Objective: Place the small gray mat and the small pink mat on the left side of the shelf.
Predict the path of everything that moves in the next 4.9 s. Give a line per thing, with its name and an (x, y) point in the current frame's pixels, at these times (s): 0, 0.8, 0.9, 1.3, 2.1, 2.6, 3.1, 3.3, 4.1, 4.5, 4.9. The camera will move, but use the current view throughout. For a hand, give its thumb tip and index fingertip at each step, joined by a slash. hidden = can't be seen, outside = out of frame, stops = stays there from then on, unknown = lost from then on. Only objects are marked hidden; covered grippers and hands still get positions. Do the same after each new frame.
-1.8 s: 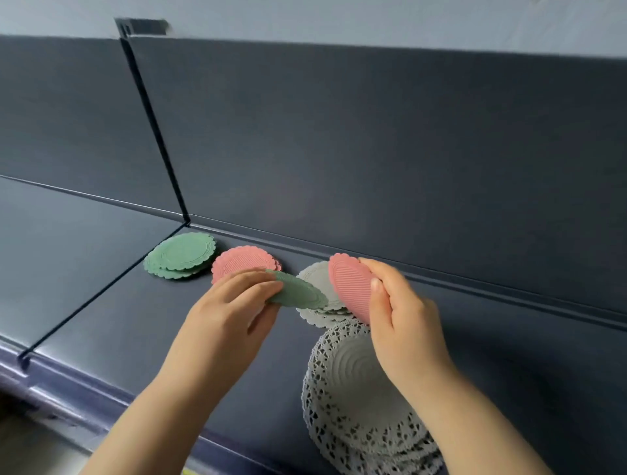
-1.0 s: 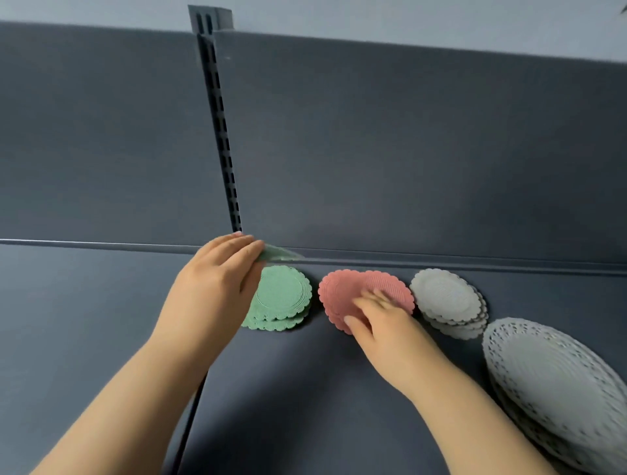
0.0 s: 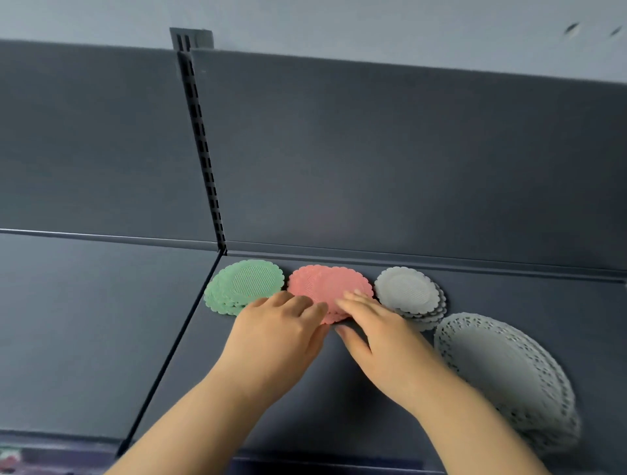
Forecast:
gray lace-edged round mat: hidden outside outside outside outside outside outside outside (501, 371) stops
small pink scalloped mat: hidden outside outside outside outside outside outside outside (577, 342) (540, 339) (481, 303)
left hand: (321, 329)/(319, 315) outside/(590, 426) (618, 436)/(580, 406) (612, 354)/(577, 337) outside outside outside outside (469, 443)/(513, 450) (484, 405)/(495, 389) (467, 345)/(453, 339)
right hand: (336, 321)/(330, 289) outside outside outside outside outside outside outside outside/(622, 343) (613, 370)/(585, 341) (542, 314)/(516, 291)

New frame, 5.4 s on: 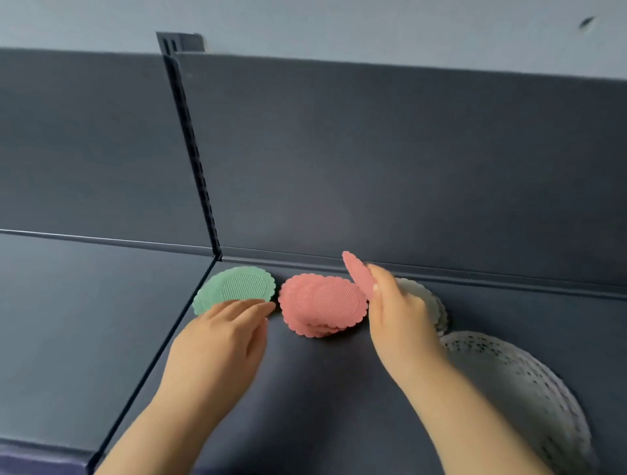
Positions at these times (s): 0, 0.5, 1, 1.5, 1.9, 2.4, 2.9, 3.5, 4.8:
small pink scalloped mat: (360, 275) (323, 304) (312, 302) stops
left hand: (260, 325)/(271, 316) (213, 328)/(230, 318) (235, 389)/(248, 370) outside outside (566, 426)/(562, 405) outside outside outside
right hand: (382, 288)/(367, 263) (280, 325)/(288, 302) (283, 379)/(288, 335) outside outside outside/(626, 401) outside outside outside

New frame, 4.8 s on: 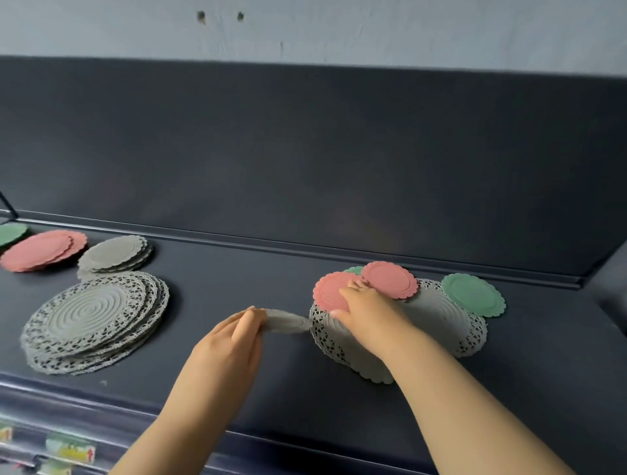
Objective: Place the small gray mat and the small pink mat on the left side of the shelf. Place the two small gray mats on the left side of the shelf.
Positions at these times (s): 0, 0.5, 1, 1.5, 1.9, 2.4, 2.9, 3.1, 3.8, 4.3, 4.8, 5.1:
small gray scalloped mat: (282, 321) (230, 308) (67, 276) (118, 250) stops
small pink scalloped mat: (336, 291) (285, 284) (110, 264) (134, 263) (127, 250) (54, 220) (53, 237) stops
left hand: (255, 339)/(262, 326) (219, 316)/(219, 313) (32, 286)/(48, 281) (102, 260)/(111, 252) (32, 263)/(50, 267) outside outside outside outside outside/(87, 446) (153, 348)/(177, 334) (195, 327)/(216, 319)
right hand: (334, 307)/(342, 291) (300, 279)/(294, 284) (106, 267)/(94, 270) (125, 266)/(104, 268) (120, 249)/(105, 249) (9, 233)/(19, 219) outside outside outside/(21, 328) outside/(155, 445) (195, 366)/(213, 329) (255, 340)/(268, 309)

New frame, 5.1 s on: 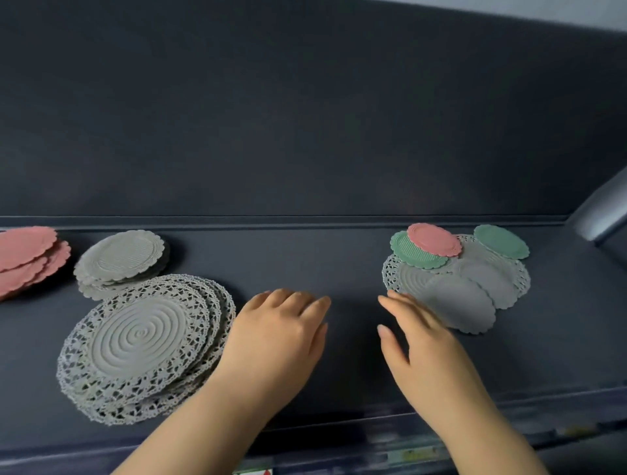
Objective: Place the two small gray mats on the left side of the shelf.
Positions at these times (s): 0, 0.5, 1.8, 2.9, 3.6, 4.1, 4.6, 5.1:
gray lace-edged round mat: (409, 279) (409, 279) (389, 299) (152, 326) (160, 331) stops
small gray scalloped mat: (459, 303) (451, 304) (450, 287) (182, 326) (157, 255) (87, 243) (103, 244) (115, 249)
left hand: (319, 324)/(320, 310) (427, 317)/(426, 310) (391, 324)/(380, 308) (115, 374)/(133, 355) (54, 347)/(64, 316) outside outside/(5, 289) (26, 332)/(35, 302)
right hand: (379, 323)/(376, 288) (442, 318)/(435, 268) (466, 285)/(451, 295) (173, 361)/(175, 342) (164, 249)/(153, 243) (31, 267)/(82, 235) (65, 281)/(101, 241) (40, 299)/(77, 246)

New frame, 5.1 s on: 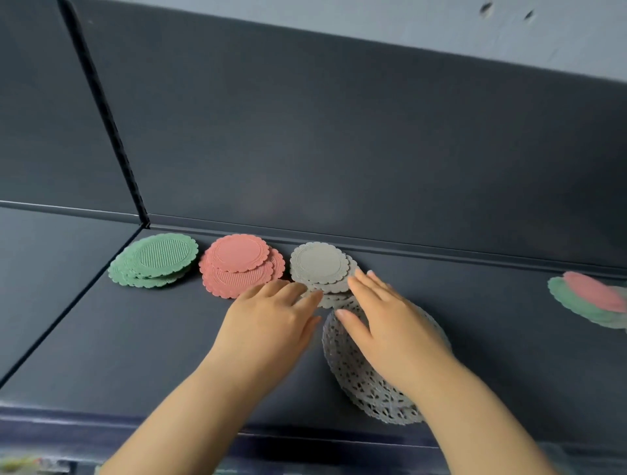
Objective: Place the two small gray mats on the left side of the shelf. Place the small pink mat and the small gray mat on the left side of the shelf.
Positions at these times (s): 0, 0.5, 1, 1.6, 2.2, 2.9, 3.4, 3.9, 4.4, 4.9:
small pink scalloped mat: (595, 291) (595, 291) (595, 291) (595, 291) (587, 287) outside (478, 322) (344, 348) (320, 296) (208, 251)
small gray scalloped mat: outside outside outside outside outside outside (573, 322) (409, 346) (401, 275) (318, 263)
left hand: (309, 329)/(313, 304) (612, 433)/(579, 411) (552, 398)/(545, 377) outside/(625, 348) (609, 307)/(590, 303) outside (527, 361)/(492, 331) (368, 382)/(352, 365) (350, 316)/(335, 303) (214, 262)/(217, 255)
right hand: (337, 304)/(344, 261) outside/(604, 381) outside/(626, 376) outside outside outside (609, 337)/(600, 335) (437, 373)/(415, 342) (426, 280)/(402, 261) (308, 272)/(313, 252)

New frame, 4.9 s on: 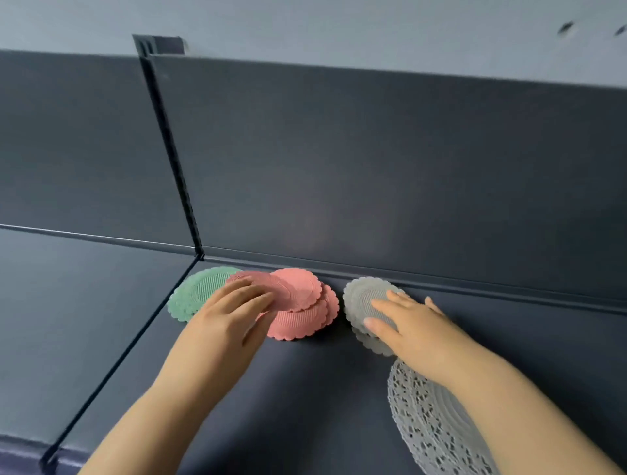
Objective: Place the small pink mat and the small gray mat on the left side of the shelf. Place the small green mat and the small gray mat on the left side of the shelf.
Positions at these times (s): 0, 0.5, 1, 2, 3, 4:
small pink scalloped mat: (263, 290) (288, 289) (290, 295) (290, 295) hidden hidden
left hand: (273, 307)/(274, 297) (287, 325)/(301, 299) (271, 383)/(280, 360) outside outside outside
right hand: (366, 315)/(368, 290) (289, 323)/(298, 301) (296, 372)/(303, 326) outside outside outside

